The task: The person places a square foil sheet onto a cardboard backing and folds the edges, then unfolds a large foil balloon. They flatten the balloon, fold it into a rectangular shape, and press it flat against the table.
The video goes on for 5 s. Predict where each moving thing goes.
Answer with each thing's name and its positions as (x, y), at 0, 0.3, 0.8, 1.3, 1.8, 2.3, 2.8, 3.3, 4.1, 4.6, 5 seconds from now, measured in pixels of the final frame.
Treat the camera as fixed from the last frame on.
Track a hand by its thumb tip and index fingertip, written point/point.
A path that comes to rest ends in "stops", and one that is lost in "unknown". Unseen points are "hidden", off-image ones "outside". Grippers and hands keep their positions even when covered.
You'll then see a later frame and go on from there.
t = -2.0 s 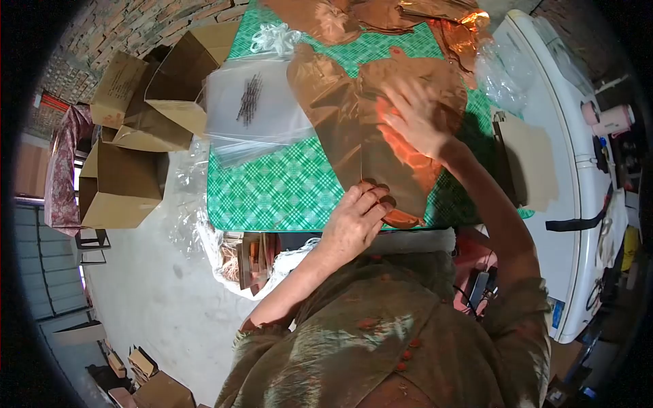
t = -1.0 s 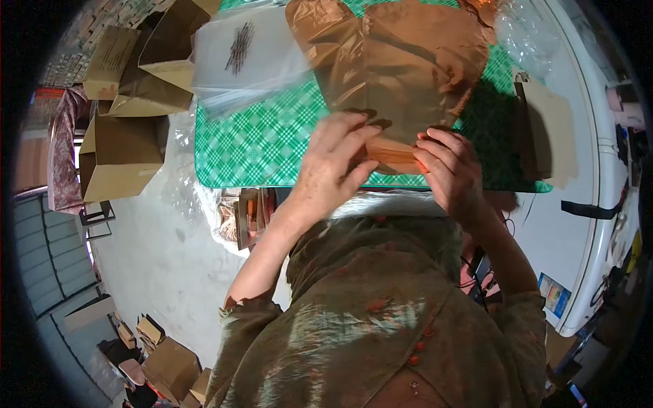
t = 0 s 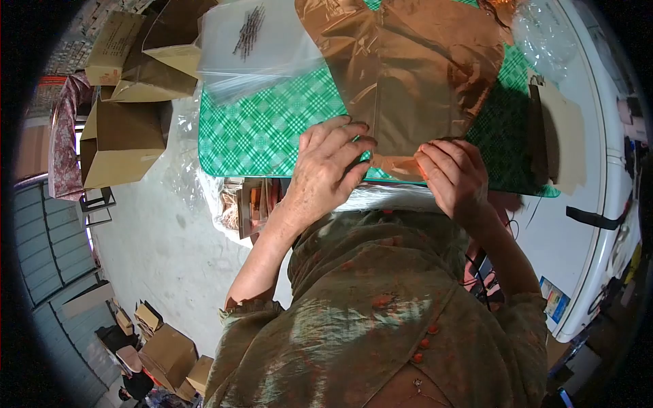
copper foil balloon with rounded lobes: (408, 80) (407, 72) (416, 50) (411, 41) (405, 43) (406, 40) (429, 37) (409, 38) stops
left hand: (364, 167)/(372, 145) (361, 165)/(372, 144) (430, 121)/(433, 74) (424, 110)/(416, 67) (411, 104)/(405, 73) (412, 103)/(408, 71) (412, 101)/(401, 64) (411, 102)/(405, 68) (422, 71)/(407, 22) (409, 66)/(390, 24) (408, 66)/(391, 27)
right hand: (428, 170)/(423, 155) (428, 171)/(421, 153) (428, 175)/(422, 152) (424, 175)/(417, 152) (423, 174)/(417, 151) (428, 178)/(419, 154) (401, 85)/(398, 49) (417, 22)/outside (403, 34)/(398, 5) stops

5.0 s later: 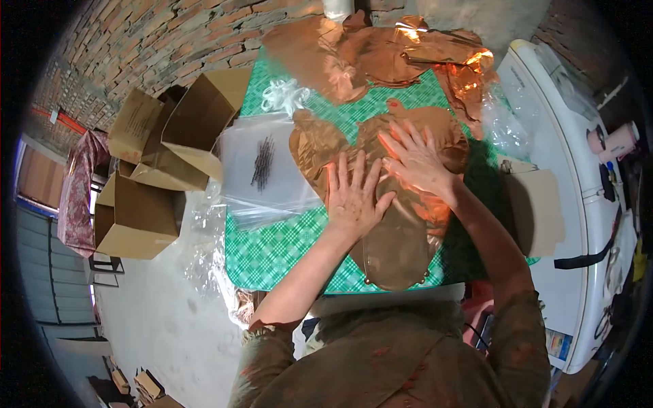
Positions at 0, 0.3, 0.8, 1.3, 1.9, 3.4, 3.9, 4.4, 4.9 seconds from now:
copper foil balloon with rounded lobes: (388, 182) (394, 177) (399, 172) (400, 172) (355, 204) stops
copper foil balloon with narrow neck: (466, 87) (466, 87) (464, 78) (467, 87) (482, 147) (431, 241) (422, 228) (415, 236) (416, 245)
thin foil scrap strip: hidden hidden hidden hidden hidden hidden (365, 205) (361, 201) (376, 216)
left hand: (392, 194)/(377, 159) (391, 195)/(378, 159) (393, 193)/(377, 160) (379, 184)/(370, 150) (389, 155)/(421, 153) (328, 263)/(335, 264) (386, 304)/(386, 304) (409, 296)/(408, 301) (407, 292)/(402, 301)
right hand: (386, 161)/(384, 132) (400, 142)/(400, 120) (457, 102)/(459, 102) (460, 74)/(463, 77) (419, 200)/(418, 156) (499, 140)/(494, 143) (433, 122)/(438, 118) (382, 168)/(386, 161) (391, 218)/(395, 213)

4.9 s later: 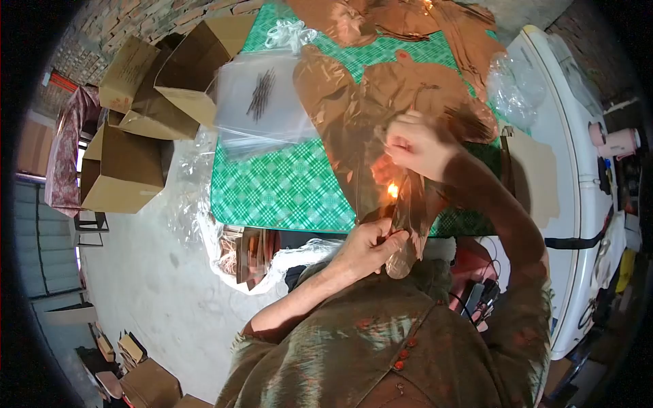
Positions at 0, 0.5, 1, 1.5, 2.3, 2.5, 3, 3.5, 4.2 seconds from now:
copper foil balloon with narrow neck: (420, 178) (421, 162) (424, 163) (428, 158) (396, 143) (396, 144) (410, 145) (393, 141) (393, 143)
left hand: (406, 234)/(398, 245) (399, 221)/(391, 227) (377, 220)/(371, 225) (370, 221)/(371, 230) (373, 233)/(379, 237) (371, 232)/(376, 239) (370, 233)/(372, 248) (370, 236)/(372, 252) (373, 241)/(377, 250)
right hand: (394, 151)/(398, 147) (478, 267)/(476, 257) (438, 155)/(436, 149) (466, 80)/(463, 76) (374, 68)/(371, 57) (381, 61)/(379, 49) (400, 58)/(408, 58) (369, 61)/(372, 56) (367, 63)/(371, 61)

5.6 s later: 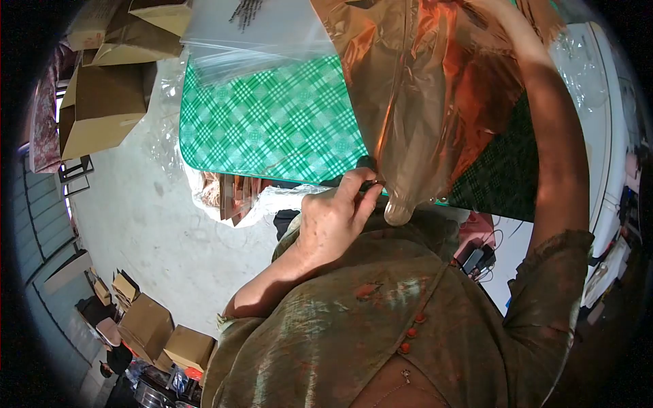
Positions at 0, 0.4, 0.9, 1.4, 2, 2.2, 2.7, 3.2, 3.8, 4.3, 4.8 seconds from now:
copper foil balloon with rounded lobes: (365, 56) (365, 56) (365, 56) (365, 56) (365, 56) (365, 56) (365, 56) (380, 21) (382, 22) (395, 36) (384, 31)
copper foil balloon with narrow neck: (428, 97) (439, 87) (445, 94) (461, 99) (460, 104) (458, 104) (456, 102) hidden hidden (455, 98) (456, 104)
left hand: (373, 190)/(366, 174) (376, 190)/(368, 175) (376, 190)/(370, 176) (380, 190)/(374, 177) (406, 109)/(418, 82) (402, 106)/(414, 83) (403, 105)/(413, 83) (377, 86)/(364, 47) (402, 72)/(385, 51) (427, 17)/(413, 4) outside
right hand: outside outside (415, 48)/(406, 26) (425, 52)/(416, 30) (430, 67)/(425, 40) (426, 69)/(420, 44) (425, 77)/(431, 28) unknown

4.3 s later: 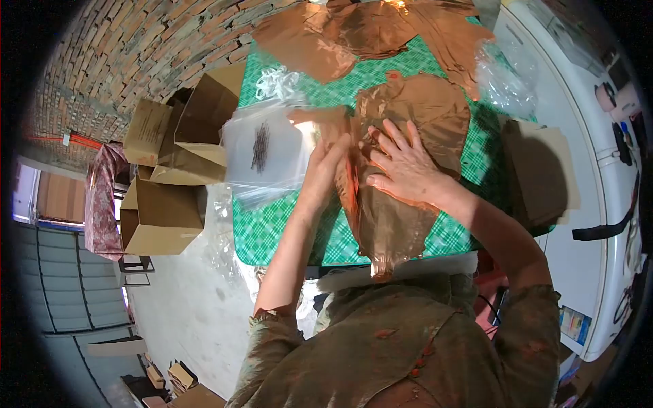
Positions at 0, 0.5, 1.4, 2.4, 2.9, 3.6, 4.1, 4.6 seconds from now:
copper foil balloon with rounded lobes: (345, 153) (340, 152) (388, 137) (387, 149) (387, 147) (389, 144) (391, 152) (393, 159)
copper foil balloon with narrow neck: (403, 175) (403, 180) (403, 187) (403, 197) (404, 202) (404, 199) stops
left hand: (344, 138)/(343, 127) (321, 132)/(335, 123) (378, 134)/(370, 106) (367, 133)/(364, 110) (366, 131)/(366, 109) (371, 134)/(366, 109) (377, 138)/(365, 110) (379, 140)/(367, 108)

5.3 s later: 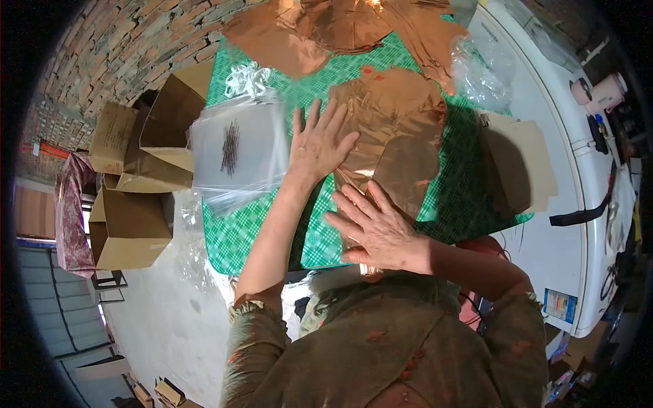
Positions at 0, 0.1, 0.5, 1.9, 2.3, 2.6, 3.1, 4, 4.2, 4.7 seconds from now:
copper foil balloon with rounded lobes: (375, 153) (376, 153) (383, 154) (384, 158) (386, 157) (390, 155) (378, 161) (374, 167) stops
copper foil balloon with narrow neck: (393, 184) (394, 184) (394, 185) (389, 195) (389, 194) (387, 194) (377, 210) (374, 215) stops
left hand: (355, 136)/(341, 105) (355, 136)/(341, 103) (373, 134)/(366, 97) (380, 143)/(372, 111) unknown
right hand: (344, 259)/(329, 214) (344, 259)/(329, 214) (344, 258)/(330, 215) (390, 105)/(393, 91) (421, 95)/(433, 98) (414, 81)/(420, 92) (421, 107)/(421, 91) (392, 150)/(396, 117) (387, 157)/(390, 123) (407, 174)/(413, 137)

